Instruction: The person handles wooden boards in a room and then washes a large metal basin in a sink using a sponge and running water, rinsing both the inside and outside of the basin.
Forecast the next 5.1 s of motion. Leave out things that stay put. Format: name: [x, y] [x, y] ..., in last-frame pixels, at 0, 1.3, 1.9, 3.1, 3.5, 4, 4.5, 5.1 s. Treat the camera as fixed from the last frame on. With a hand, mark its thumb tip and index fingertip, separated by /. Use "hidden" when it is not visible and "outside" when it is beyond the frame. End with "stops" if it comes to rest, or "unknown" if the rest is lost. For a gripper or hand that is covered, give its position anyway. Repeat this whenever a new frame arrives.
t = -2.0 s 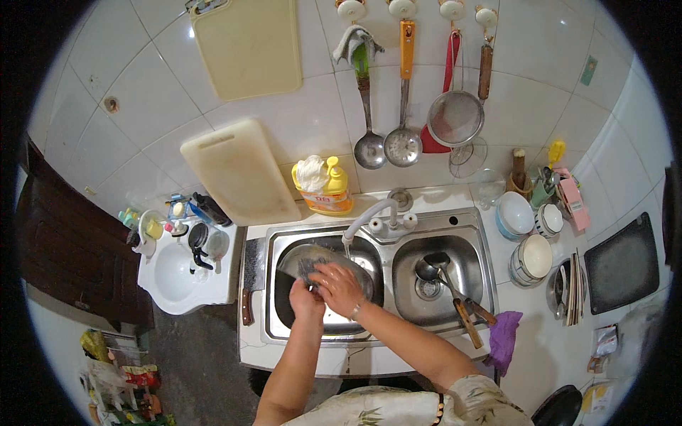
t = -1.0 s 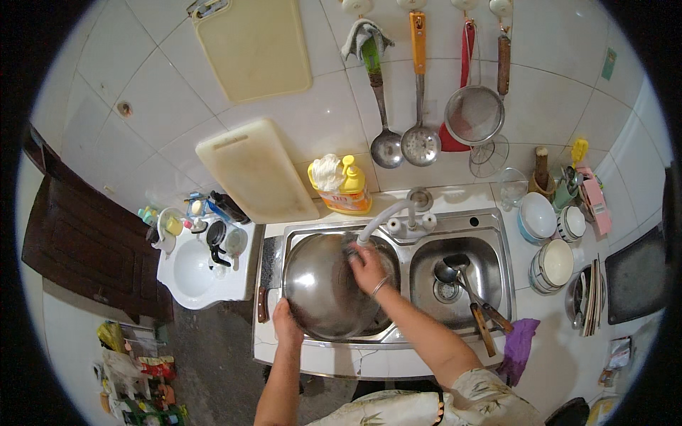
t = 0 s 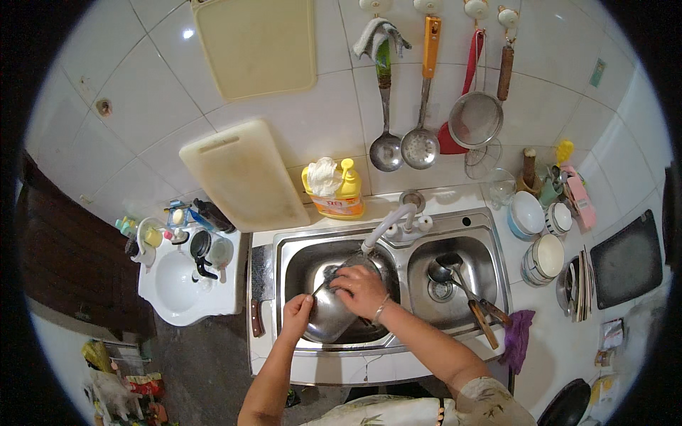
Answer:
large stainless steel basin: [343, 301] [336, 284] [335, 295] [345, 320] [342, 285] [344, 298] [340, 283] [326, 287]
grey steel wool scrubber: [335, 278] [335, 311] [356, 267] [384, 264] [372, 222] [341, 255] [322, 293] [359, 285]
left hand: [310, 299]/[313, 307] [318, 283]/[324, 282] [300, 295]/[309, 287] [264, 331]/[287, 327] [295, 280]/[302, 286] [309, 290]/[315, 299] [306, 292]/[314, 296] [277, 305]/[290, 298]
right hand: [343, 290]/[339, 280] [348, 327]/[338, 318] [360, 269]/[358, 262] [386, 273]/[380, 272] [375, 240]/[377, 228] [346, 264]/[347, 254] [336, 314]/[329, 301] [365, 300]/[365, 285]

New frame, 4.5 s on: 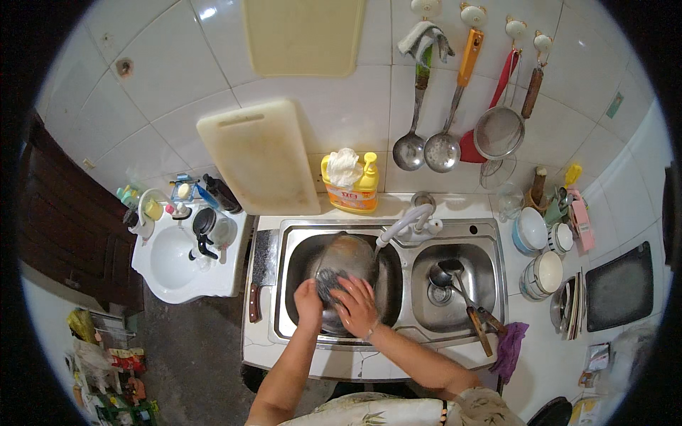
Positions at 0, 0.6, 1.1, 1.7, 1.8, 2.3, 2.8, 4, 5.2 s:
large stainless steel basin: [347, 275] [332, 278] [345, 279] [323, 278] [321, 278] [328, 276] [343, 286] [340, 270] [392, 283]
grey steel wool scrubber: [329, 283] [366, 279] [391, 254] [389, 279] [402, 268] [391, 258] hidden [362, 302] hidden
left hand: [311, 281]/[319, 285] [280, 290]/[293, 284] [297, 283]/[304, 290] [277, 289]/[284, 296] [273, 290]/[282, 297] [269, 285]/[279, 284] [293, 304]/[303, 299] [311, 298]/[294, 275] [362, 323]/[364, 329]
right hand: [341, 305]/[337, 291] [371, 294]/[373, 280] [393, 257]/[392, 247] [395, 275]/[394, 269] [409, 269]/[408, 261] [398, 256]/[398, 253] [396, 256]/[389, 254] [373, 244]/[362, 247] [435, 284]/[440, 266]

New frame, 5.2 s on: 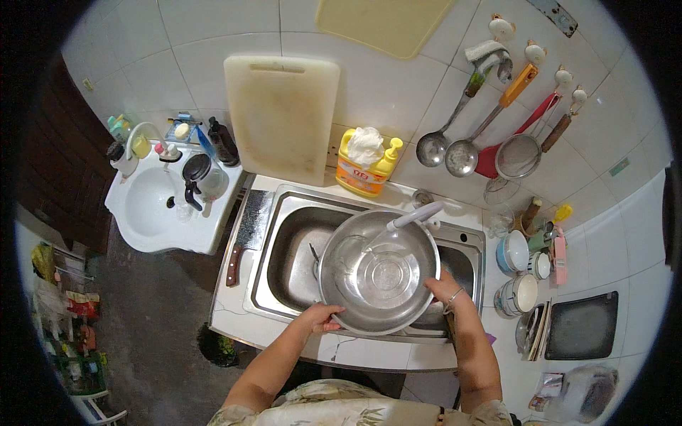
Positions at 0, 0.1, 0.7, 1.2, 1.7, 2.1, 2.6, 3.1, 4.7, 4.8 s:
large stainless steel basin: [379, 272] [388, 274] [353, 241] [333, 230] [325, 232] [346, 289] [344, 270] [354, 269] [276, 240] [268, 239]
left hand: [342, 307]/[342, 313] [341, 289]/[342, 295] [353, 299]/[356, 301] [307, 277]/[294, 266] [319, 288]/[313, 283] [300, 323]/[306, 328] [298, 296]/[298, 303] [308, 292]/[315, 306] [258, 298]/[249, 288] [257, 298]/[250, 289]
right hand: [424, 280]/[430, 264] [434, 283]/[441, 262] [372, 294]/[374, 284] [347, 269]/[348, 265] [349, 271]/[349, 270] [403, 291]/[408, 266] [394, 289]/[403, 263] [408, 282]/[414, 255] [387, 260]/[385, 251] [386, 259]/[384, 251]

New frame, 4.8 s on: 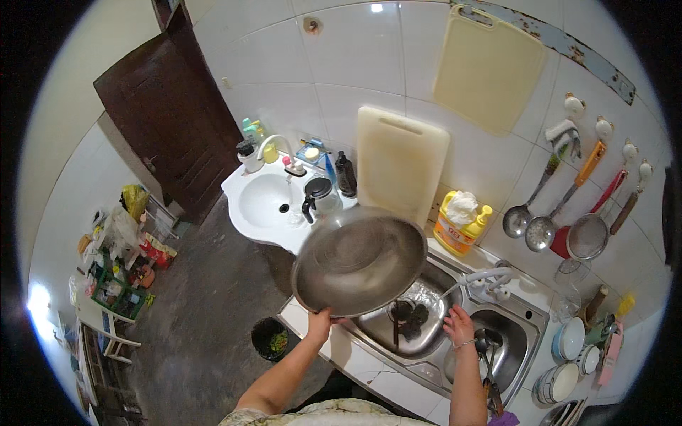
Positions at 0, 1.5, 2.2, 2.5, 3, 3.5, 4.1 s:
large stainless steel basin: [359, 262] [268, 202] stops
dark wooden chopsticks: [395, 325] [395, 325] [395, 325] [390, 317] [413, 320] [426, 312] [397, 300]
left hand: [330, 306]/[327, 298] [263, 215]/[272, 218] [393, 323]/[389, 322] [393, 333]/[386, 331] [405, 326]/[409, 329] [415, 314]/[416, 321] [379, 313]/[382, 318]
right hand: [452, 313]/[453, 306] [446, 325]/[445, 322] [421, 304]/[419, 301] [424, 323]/[422, 322] [441, 298]/[438, 296] [459, 288]/[449, 289] [414, 310]/[419, 309]

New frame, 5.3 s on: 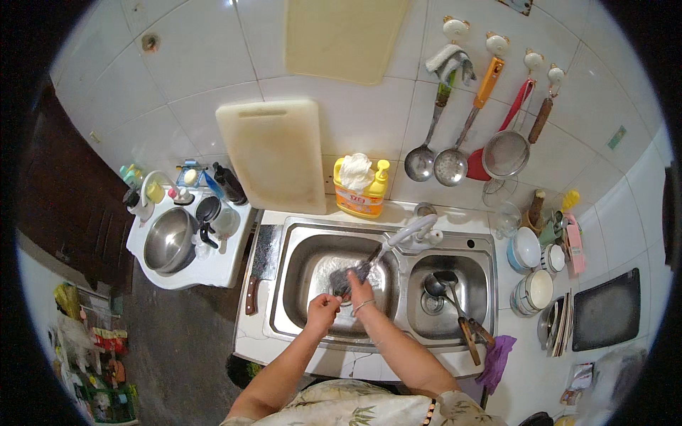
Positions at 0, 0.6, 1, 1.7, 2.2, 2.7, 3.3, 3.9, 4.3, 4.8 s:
grey steel wool scrubber: [345, 279] [363, 270] [356, 287] stops
dark wooden chopsticks: [353, 278] [353, 295] [367, 281] [343, 259] [394, 266] [394, 272] [397, 279] [383, 276] [390, 285] [474, 322]
left hand: [340, 299]/[338, 305] [336, 309]/[336, 318] [337, 299]/[337, 306] [306, 257]/[311, 261] [352, 248]/[357, 251] [354, 274]/[353, 284] [367, 296]/[368, 296] [377, 268]/[380, 267] [372, 268]/[378, 269] [358, 261]/[357, 257]
right hand: [355, 268]/[353, 272] [364, 265]/[368, 272] [391, 255]/[382, 258] [373, 249]/[372, 254] [431, 277]/[430, 279] [419, 256]/[417, 259] [375, 294]/[374, 299] [407, 296]/[404, 291] [404, 307]/[402, 312] [464, 331]/[464, 333]

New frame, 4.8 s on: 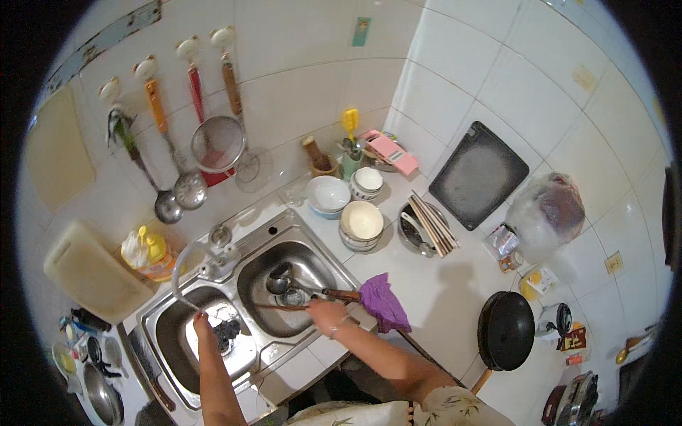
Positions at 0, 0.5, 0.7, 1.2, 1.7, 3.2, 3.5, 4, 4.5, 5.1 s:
grey steel wool scrubber: [227, 330] [227, 330] [227, 330] [227, 330] [227, 330] [227, 330] [227, 330] [223, 341] [227, 368] [179, 306]
dark wooden chopsticks: [285, 308] [420, 224] [421, 224] [403, 230] hidden hidden hidden hidden hidden hidden
left hand: [205, 312]/[203, 309] [199, 305]/[204, 306] [204, 310]/[210, 310] [192, 304]/[193, 302] [213, 317]/[212, 311] [207, 300]/[213, 299] [210, 312]/[214, 313] [205, 354]/[200, 351] [207, 364]/[207, 361] [188, 354]/[188, 350]
right hand: [311, 310]/[315, 310] [433, 249]/[434, 249] [433, 249]/[436, 250] [281, 294]/[277, 296] [223, 289]/[200, 299] [208, 302]/[207, 298] [212, 318]/[206, 315] [229, 336]/[229, 329] [233, 354]/[237, 349] [182, 315]/[179, 305]

